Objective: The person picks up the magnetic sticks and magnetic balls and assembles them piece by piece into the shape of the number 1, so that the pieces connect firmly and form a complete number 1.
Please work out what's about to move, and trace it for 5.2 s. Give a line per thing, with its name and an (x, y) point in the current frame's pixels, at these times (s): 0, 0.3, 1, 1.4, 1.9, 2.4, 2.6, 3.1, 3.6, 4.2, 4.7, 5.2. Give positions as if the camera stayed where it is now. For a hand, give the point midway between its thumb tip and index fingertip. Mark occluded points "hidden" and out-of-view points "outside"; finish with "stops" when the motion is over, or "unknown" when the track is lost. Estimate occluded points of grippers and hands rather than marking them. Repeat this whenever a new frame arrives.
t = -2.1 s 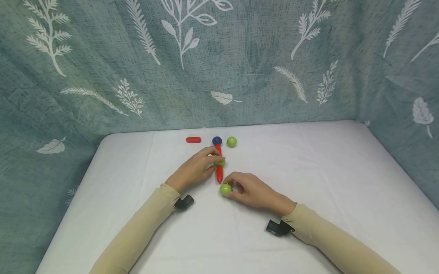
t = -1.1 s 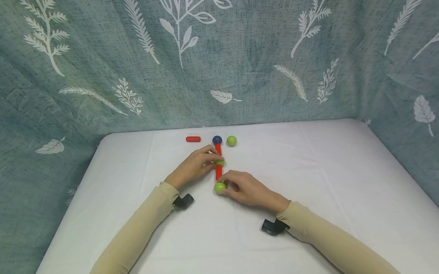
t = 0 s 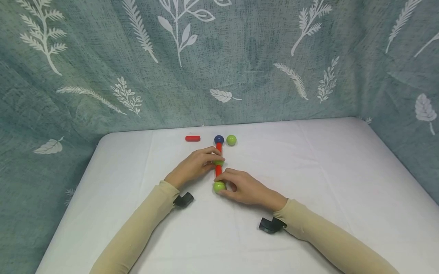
red magnetic stick: (193, 139) (193, 139) (193, 139) (193, 139) (193, 139) (192, 137) (189, 140) (188, 155) (197, 191) (218, 203) (220, 199) (220, 199)
left hand: (225, 163) (225, 163) (224, 163) (217, 153) (201, 140) (200, 140) (199, 143) (198, 157) (208, 192) (227, 206) (230, 201) (230, 200)
right hand: (223, 186) (224, 186) (223, 186) (223, 186) (223, 186) (224, 186) (224, 185) (226, 182) (227, 175) stops

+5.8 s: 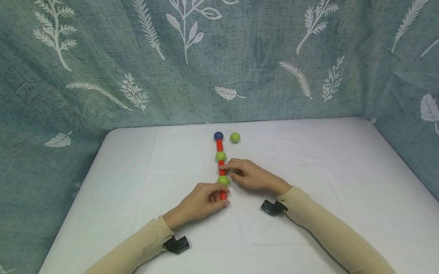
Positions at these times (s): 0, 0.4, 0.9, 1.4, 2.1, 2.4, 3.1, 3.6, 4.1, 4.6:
left hand: (233, 197) (233, 196) (234, 194) (215, 177) (218, 152) (227, 151) stops
right hand: (230, 171) (229, 171) (230, 171) (230, 172) (229, 172) (235, 164) (239, 132) (235, 138) stops

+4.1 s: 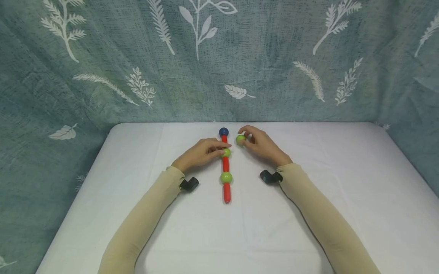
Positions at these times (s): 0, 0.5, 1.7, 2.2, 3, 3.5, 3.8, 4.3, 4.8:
chain of red sticks with blue and green balls: (226, 153) (225, 152) (226, 144) stops
green magnetic ball: (226, 177) (226, 177) (227, 167) stops
red magnetic stick: (227, 193) (226, 192) (228, 181) stops
green magnetic ball: (241, 140) (242, 140) (245, 186) (243, 188) (232, 198) stops
left hand: (232, 150) (232, 151) (232, 143) stops
right hand: (243, 138) (244, 138) (248, 185) (247, 188) (236, 197) stops

